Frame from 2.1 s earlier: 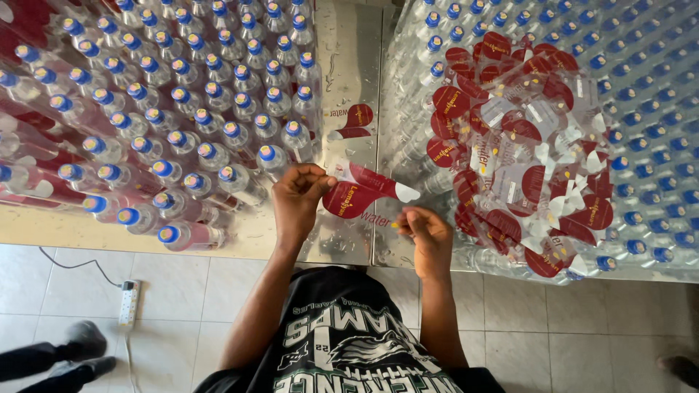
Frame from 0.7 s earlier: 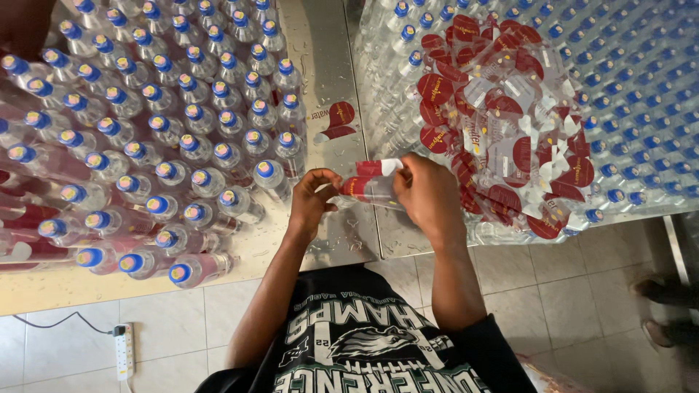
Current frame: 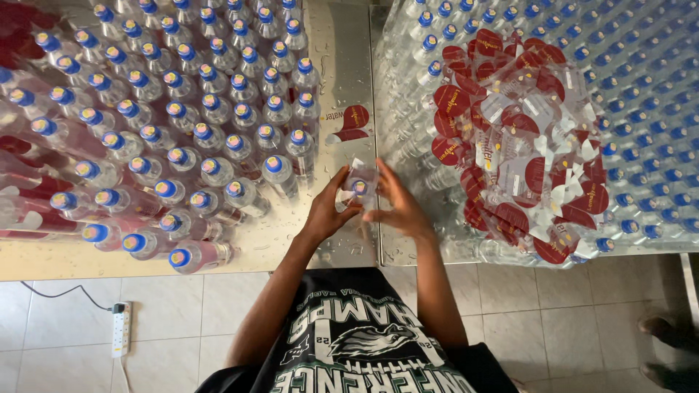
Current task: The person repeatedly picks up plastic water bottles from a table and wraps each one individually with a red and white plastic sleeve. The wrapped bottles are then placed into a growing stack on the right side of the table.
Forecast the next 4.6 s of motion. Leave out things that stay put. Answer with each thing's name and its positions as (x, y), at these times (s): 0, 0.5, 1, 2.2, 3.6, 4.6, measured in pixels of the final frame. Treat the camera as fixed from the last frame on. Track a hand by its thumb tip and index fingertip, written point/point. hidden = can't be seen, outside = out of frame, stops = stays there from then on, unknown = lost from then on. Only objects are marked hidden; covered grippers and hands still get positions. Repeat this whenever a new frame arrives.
clear water bottle with blue cap: (357, 190) (354, 196) (286, 233) (231, 234) stops
clear water bottle with blue cap: hidden hidden hidden (436, 180) (341, 219) (348, 212)
red and white plastic sleeve: (358, 186) (353, 201) (288, 237) (243, 236) stops
red and white plastic sleeve: hidden hidden hidden hidden (453, 138) (366, 230)
left hand: (362, 210)/(345, 163) (353, 214)/(344, 182) (295, 247)/(271, 226) (345, 235)/(350, 234) (346, 238)/(322, 211) (334, 219)/(328, 218)
right hand: (362, 220)/(380, 158) (344, 215)/(354, 188) (288, 249)/(291, 217) (417, 179)/(445, 182) (457, 131)/(456, 131) (403, 230)/(404, 227)

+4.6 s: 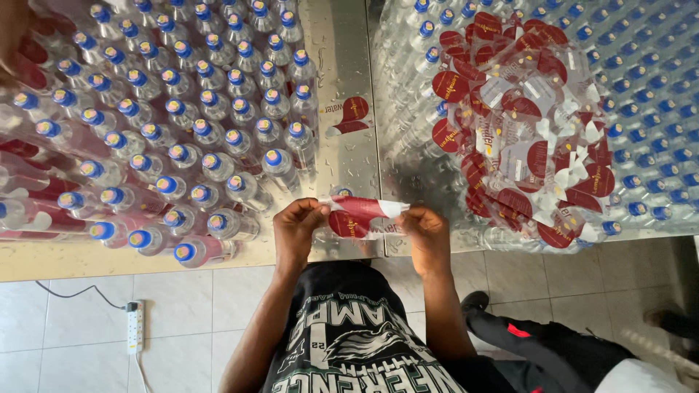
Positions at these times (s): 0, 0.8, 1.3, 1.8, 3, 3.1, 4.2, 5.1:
clear water bottle with blue cap: (343, 199) (343, 199) (342, 196) (341, 193) (306, 212) (277, 213) (276, 197) (276, 197)
red and white plastic sleeve: (363, 217) (373, 228) (360, 193) (342, 190) (308, 218) (283, 217) (284, 204) (284, 204)
left hand: (330, 207)/(324, 206) (329, 213)/(328, 211) (334, 188)/(330, 185) (359, 216)/(323, 161) (309, 236)/(292, 224) (296, 247)/(288, 247) (291, 214)/(291, 216) (431, 148)/(423, 116)
right hand: (399, 216)/(401, 213) (422, 224)/(413, 215) (392, 193)/(390, 184) (353, 178)/(355, 179) (303, 231)/(311, 200) (278, 231)/(285, 197) (473, 235)/(481, 236) (445, 266)/(467, 260)

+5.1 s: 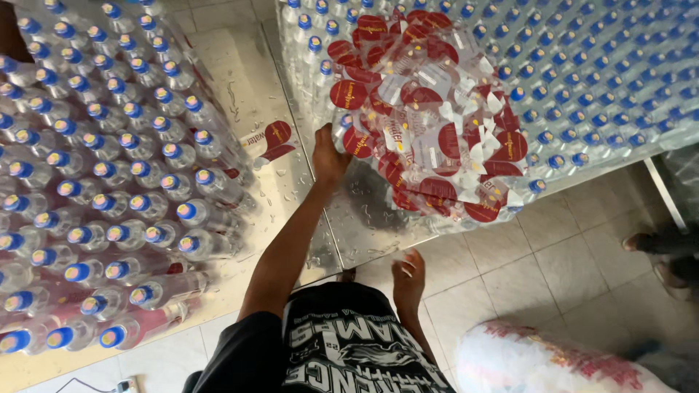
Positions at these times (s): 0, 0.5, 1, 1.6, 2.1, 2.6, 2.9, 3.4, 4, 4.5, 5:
clear water bottle with blue cap: (341, 133) (288, 234) (279, 237) (279, 237) (279, 237) (279, 237) (279, 237) (279, 237) (268, 238) (287, 233) (288, 233)
red and white plastic sleeve: (359, 142) (359, 137) (306, 189) (305, 220) (314, 244) (295, 224) (297, 224) (319, 224) (282, 226) (299, 234) (301, 234)
left hand: (351, 152)/(333, 124) (302, 242)/(274, 221) (288, 254)/(250, 217) (274, 238)/(275, 212) (290, 249)/(282, 224) (241, 229)/(224, 225) (237, 230)/(229, 231) (271, 233)/(261, 231) (294, 256)/(239, 211) (297, 248)/(273, 215) (297, 250)/(279, 218)
right hand: (394, 263)/(414, 250) (349, 166)/(355, 141) (306, 199)/(311, 194) (305, 210)/(303, 202) (287, 244)/(279, 225) (332, 233)/(334, 227) (337, 224)/(337, 221) (334, 217)/(329, 210) (279, 215)/(282, 217) (281, 255)/(289, 220) (284, 255)/(290, 222)

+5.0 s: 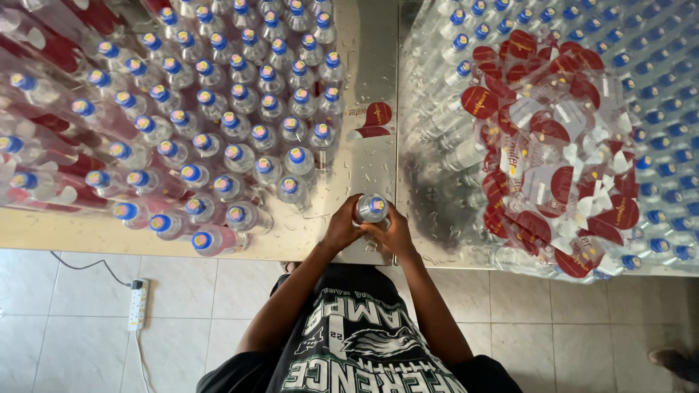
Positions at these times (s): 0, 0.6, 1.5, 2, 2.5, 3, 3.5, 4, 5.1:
clear water bottle with blue cap: (371, 210) (289, 224) (269, 204) stops
clear water bottle with blue cap: hidden hidden hidden (448, 116) (374, 206) hidden hidden hidden (376, 215)
red and white plastic sleeve: (371, 215) (293, 229) hidden hidden hidden hidden hidden hidden hidden
red and white plastic sleeve: (481, 105) (481, 105) (481, 105) (481, 105) (476, 103) (368, 203) (377, 217) (377, 229) (402, 225)
left hand: (371, 228)/(365, 193) (296, 244)/(282, 241) (367, 227)/(368, 225) (452, 131)/(442, 101) (379, 219)/(366, 191) (352, 194)/(359, 187) (350, 208)/(341, 195) (341, 207)/(330, 196) (366, 207)/(361, 203)
right hand: (360, 228)/(374, 200) (286, 242)/(299, 212) (475, 196)/(480, 187) (427, 253)/(426, 247) (470, 109)/(469, 102) (365, 242)/(364, 235) (417, 226)/(413, 221) (421, 238)/(414, 235) (438, 227)/(439, 222)

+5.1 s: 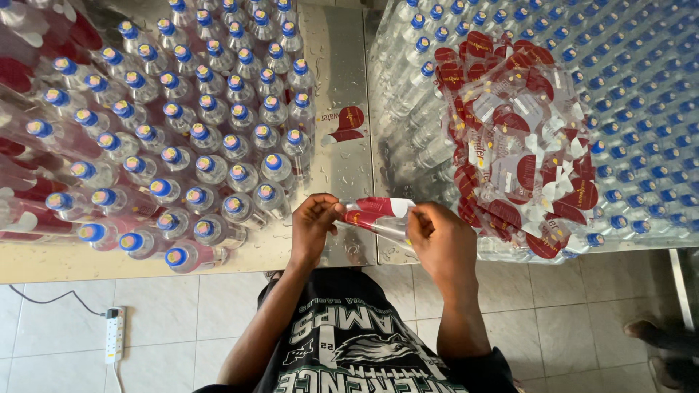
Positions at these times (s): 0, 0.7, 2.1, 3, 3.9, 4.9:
clear water bottle with blue cap: (352, 212) hidden hidden (345, 215) (331, 224) (249, 241)
red and white plastic sleeve: (378, 219) (364, 213) (374, 226) (344, 212) (332, 229) (259, 241)
left hand: (341, 205)/(336, 201) (328, 205)/(318, 190) (344, 208)/(339, 186) (353, 230)/(338, 187) (336, 236)/(320, 207) (273, 262)/(259, 271)
right hand: (411, 217)/(412, 212) (391, 210)/(398, 207) (403, 227)/(390, 210) (371, 215)/(373, 172) (325, 244)/(335, 218) (402, 83)/(428, 93)

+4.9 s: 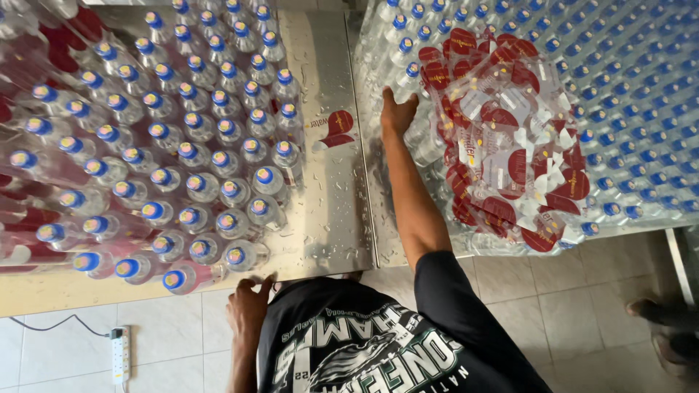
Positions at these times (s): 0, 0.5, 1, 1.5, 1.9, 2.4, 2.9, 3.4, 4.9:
clear water bottle with blue cap: (403, 87) (382, 118) (341, 223) stops
red and white plastic sleeve: (333, 129) (333, 129) (333, 129) (333, 130) (347, 122) (370, 176) (385, 199) (406, 201) (394, 224)
left hand: (273, 274)/(260, 284) (287, 294)/(277, 286) (353, 236)/(327, 202) (338, 254)/(314, 220) (322, 250)/(300, 226) (363, 187)/(342, 162) (366, 198)/(365, 191) (356, 190)/(346, 147) (349, 220)/(344, 216)
right hand: (389, 87)/(417, 94) (366, 116)/(387, 112) (326, 241)/(335, 210) (341, 143)/(348, 133) (360, 144)/(363, 142) (387, 202)/(390, 196) (413, 198)/(408, 190) (412, 188)/(413, 181) (427, 219)/(425, 208)

